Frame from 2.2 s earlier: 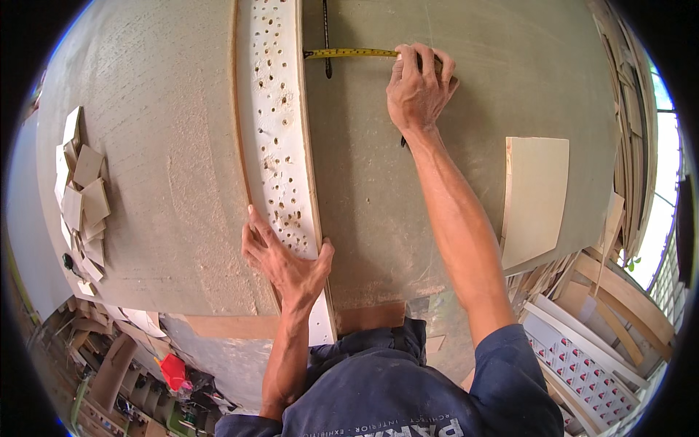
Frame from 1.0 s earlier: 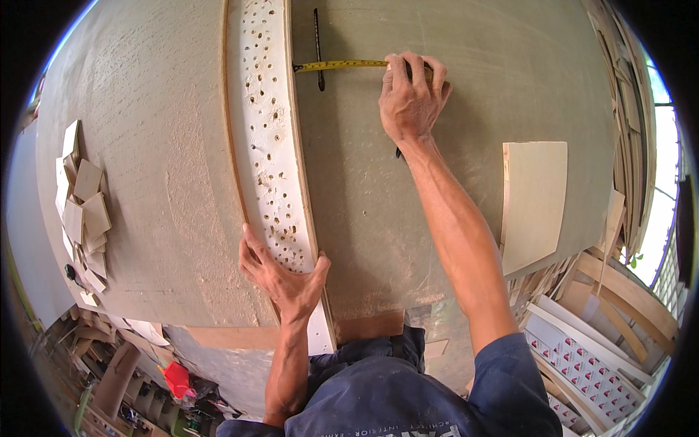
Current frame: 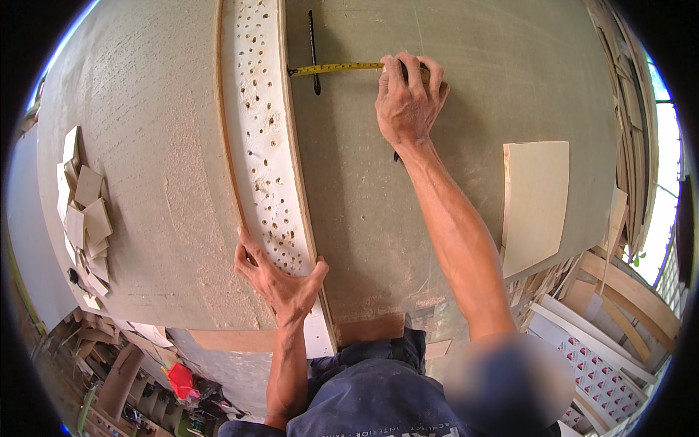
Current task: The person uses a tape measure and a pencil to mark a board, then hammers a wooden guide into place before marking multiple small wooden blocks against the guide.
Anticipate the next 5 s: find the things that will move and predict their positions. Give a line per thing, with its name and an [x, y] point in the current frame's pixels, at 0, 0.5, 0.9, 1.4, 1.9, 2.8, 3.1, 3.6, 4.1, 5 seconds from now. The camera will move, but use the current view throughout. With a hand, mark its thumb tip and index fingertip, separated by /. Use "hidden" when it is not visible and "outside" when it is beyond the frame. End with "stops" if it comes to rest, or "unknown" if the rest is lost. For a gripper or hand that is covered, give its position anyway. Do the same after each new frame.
left hand: [317, 265]/[241, 229] [317, 259]/[253, 226] [318, 260]/[254, 226] [319, 259]/[255, 226] [313, 262]/[250, 227] [313, 262]/[250, 226] [305, 247]/[232, 221] [284, 205]/[225, 185] [284, 205]/[227, 184] [286, 201]/[230, 180]

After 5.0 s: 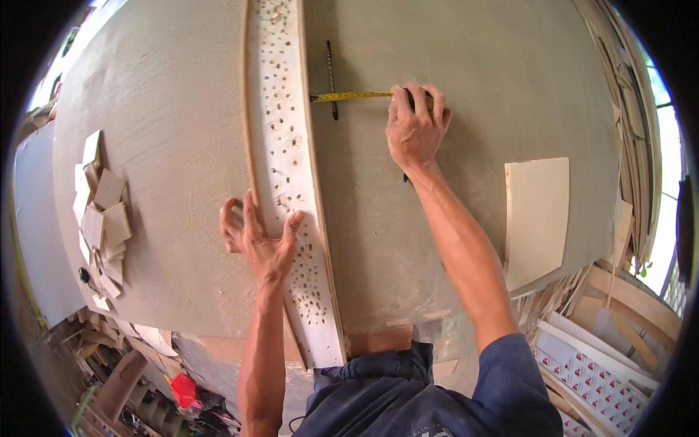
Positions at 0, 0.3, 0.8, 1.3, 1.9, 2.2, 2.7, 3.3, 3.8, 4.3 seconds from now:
black and yellow tape measure: [416, 102] [399, 108] [212, 240] [200, 252] stops
claw hammer with black and red handle: hidden [470, 258] [470, 258] [471, 259] [365, 204] [332, 208] [328, 197] [329, 117] [294, 26] [289, 22]
left hand: [303, 216]/[251, 194] [304, 208]/[255, 186] [311, 201]/[257, 183] [313, 204]/[266, 182] [318, 213]/[263, 184] [319, 213]/[264, 184] [316, 213]/[263, 184] [315, 214]/[263, 186] [321, 216]/[268, 187] [322, 215]/[267, 185]
right hand: [396, 101]/[395, 94] [381, 97]/[384, 86] [216, 257]/[203, 252] [462, 272]/[482, 259] [355, 236]/[371, 212] [327, 240]/[331, 219] [323, 229]/[333, 206] [315, 137]/[329, 125] [281, 32]/[301, 27] [276, 31]/[295, 27]

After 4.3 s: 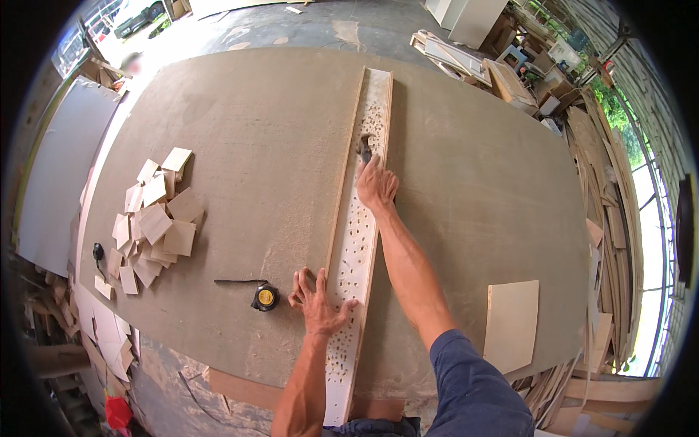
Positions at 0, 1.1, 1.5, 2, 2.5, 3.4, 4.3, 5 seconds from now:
claw hammer with black and red handle: [367, 158] [378, 288] [367, 278] [362, 258] [378, 273] [390, 341] [351, 347] [337, 347]
left hand: [357, 305]/[323, 272] [354, 303]/[322, 272] [353, 303]/[322, 271] [355, 304]/[324, 272] [353, 303]/[321, 271] [352, 295]/[321, 264] [338, 371]/[306, 344] [339, 369]/[311, 342]
right hand: [362, 165]/[374, 166] [375, 296]/[384, 289] [367, 287]/[377, 283] [363, 272]/[373, 269] [366, 283]/[378, 277] [387, 350]/[392, 355] [344, 356]/[356, 349] [332, 353]/[346, 346]

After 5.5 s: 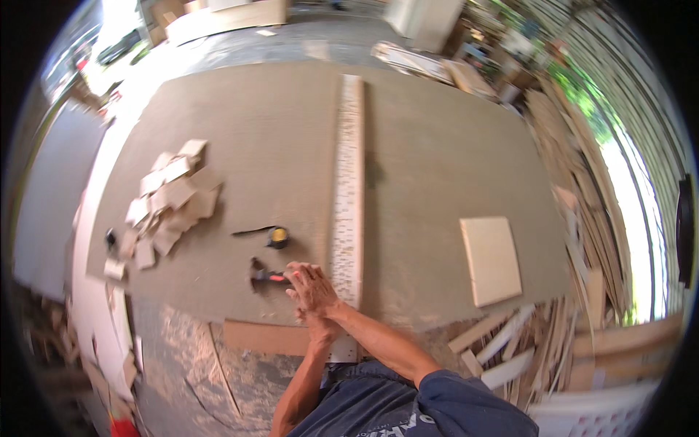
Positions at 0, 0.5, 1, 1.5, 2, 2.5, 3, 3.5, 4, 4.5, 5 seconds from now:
large rectangular plywood panel: [491, 260] [491, 260] [488, 261] [477, 272] [466, 284] [403, 291] [395, 280] [401, 281] [394, 280] stops
small square wooden block: hidden hidden hidden [181, 192] [184, 195] [270, 198] [371, 216] [372, 214] [366, 218] stops
left hand: [346, 309]/[320, 286] [342, 312]/[312, 288] [275, 304]/[270, 301] [183, 236]/[182, 238] [179, 207]/[176, 211] [261, 217]/[260, 217] [356, 224]/[353, 220] [356, 219]/[356, 219] [363, 252]/[357, 236] [362, 256]/[354, 225] [348, 245]/[351, 205]
right hand: [294, 288]/[294, 273] [468, 288]/[488, 281] [488, 288]/[516, 281] [483, 301]/[499, 300] [488, 312]/[481, 325] [436, 309]/[441, 319] [420, 308]/[431, 305] [400, 254]/[415, 236] [372, 228]/[376, 206] [374, 227]/[379, 209] [374, 228]/[379, 213]

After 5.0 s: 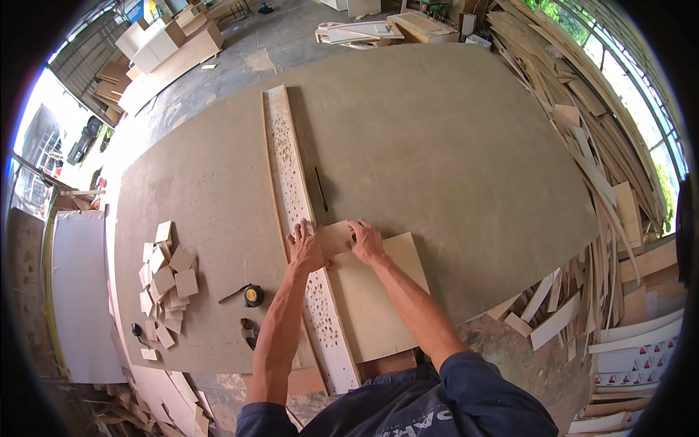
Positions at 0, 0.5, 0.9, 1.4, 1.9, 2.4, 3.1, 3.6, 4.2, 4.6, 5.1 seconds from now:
large rectangular plywood panel: [380, 299] [380, 299] [380, 299] [380, 299] [380, 299] [380, 299] [384, 297] [382, 298] [381, 289] [379, 283] [379, 276]
small square wooden block: [333, 238] [336, 237] [335, 236] [304, 240] [308, 238] [318, 242] [335, 235] [335, 237] [336, 228] [334, 221] [334, 215]
left hand: [329, 269]/[319, 227] [330, 269]/[318, 227] [328, 269]/[315, 227] [298, 271]/[288, 229] [300, 268]/[292, 225] [313, 274]/[301, 229] [326, 267]/[317, 223] [327, 267]/[317, 227] [327, 257]/[318, 225] [324, 249]/[317, 225] [325, 242]/[316, 221]
right hand: [350, 242]/[349, 225] [362, 262]/[367, 248] [478, 322]/[483, 317] [555, 272]/[551, 274] [571, 248]/[567, 249] [571, 245]/[573, 253] [395, 355]/[399, 328] [396, 354]/[399, 329] [396, 346]/[399, 322] [398, 340]/[398, 315] [394, 334]/[397, 308]

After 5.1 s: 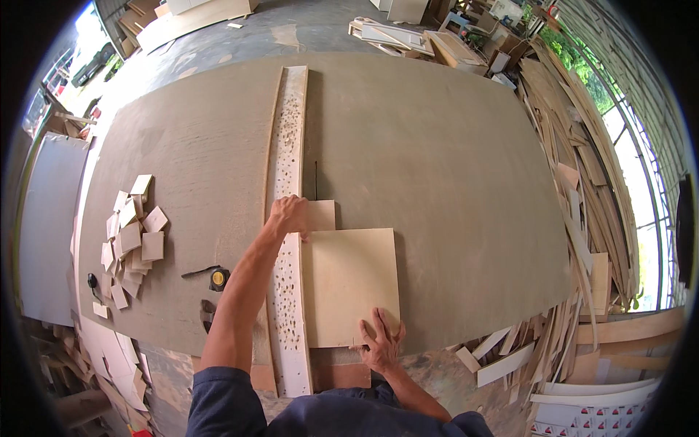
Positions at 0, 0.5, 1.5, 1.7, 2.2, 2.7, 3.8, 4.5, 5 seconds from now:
large rectangular plywood panel: [351, 288] [350, 281] [349, 273] [348, 272] [350, 272] [349, 306] stops
small square wooden block: [319, 215] [318, 209] [318, 201] [318, 200] [319, 199] [319, 232] [331, 235] [318, 232] [318, 235]
left hand: [303, 240]/[299, 215] [303, 234]/[299, 205] [302, 225]/[299, 195] [301, 225]/[298, 195] [302, 224]/[299, 195] [301, 252]/[300, 232] [333, 286]/[332, 278] [306, 285]/[305, 277] [308, 264]/[303, 215]
right hand: [352, 348]/[361, 324] [353, 341]/[360, 317] [352, 333]/[360, 307] [351, 331]/[359, 306] [350, 331]/[358, 306] [352, 361]/[360, 338] [344, 234]/[352, 227] [327, 234]/[335, 220] [326, 242]/[333, 226]

